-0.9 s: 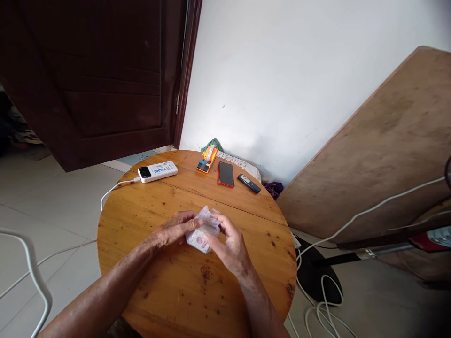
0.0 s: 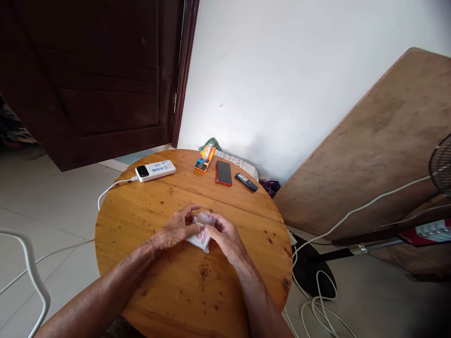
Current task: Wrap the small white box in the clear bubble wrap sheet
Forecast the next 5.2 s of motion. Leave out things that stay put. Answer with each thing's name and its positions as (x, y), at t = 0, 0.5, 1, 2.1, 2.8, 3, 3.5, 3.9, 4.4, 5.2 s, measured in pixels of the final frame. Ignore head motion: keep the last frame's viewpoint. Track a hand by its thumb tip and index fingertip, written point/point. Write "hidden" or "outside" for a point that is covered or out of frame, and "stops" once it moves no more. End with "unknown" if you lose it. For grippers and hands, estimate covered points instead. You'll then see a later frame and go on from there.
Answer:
left hand: (203, 228)/(202, 209) (203, 229)/(203, 207) (203, 228)/(203, 207) (200, 224)/(204, 214) (197, 225)/(204, 220) (198, 226)/(201, 224) stops
right hand: (204, 226)/(202, 215) (206, 218)/(202, 218) (205, 217)/(202, 221) (207, 216)/(203, 217) stops

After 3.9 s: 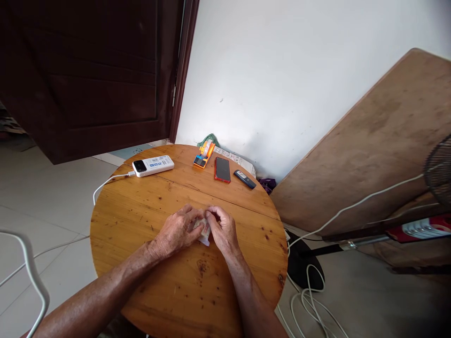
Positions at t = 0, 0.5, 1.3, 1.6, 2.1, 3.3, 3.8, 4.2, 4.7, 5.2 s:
left hand: (200, 224)/(202, 222) (200, 224)/(202, 221) (200, 224)/(202, 221) (200, 224)/(203, 221) (200, 224)/(203, 222) (198, 223)/(202, 220) (198, 223)/(202, 220) (198, 224)/(201, 220) (199, 223)/(201, 212) (199, 224)/(205, 216)
right hand: (208, 212)/(204, 214) (208, 213)/(204, 216) (208, 213)/(205, 217) (208, 214)/(205, 218) (209, 213)/(206, 218) (207, 217)/(202, 220) (207, 219)/(201, 219) (207, 219)/(202, 220) (208, 220)/(202, 222) (207, 225)/(201, 224)

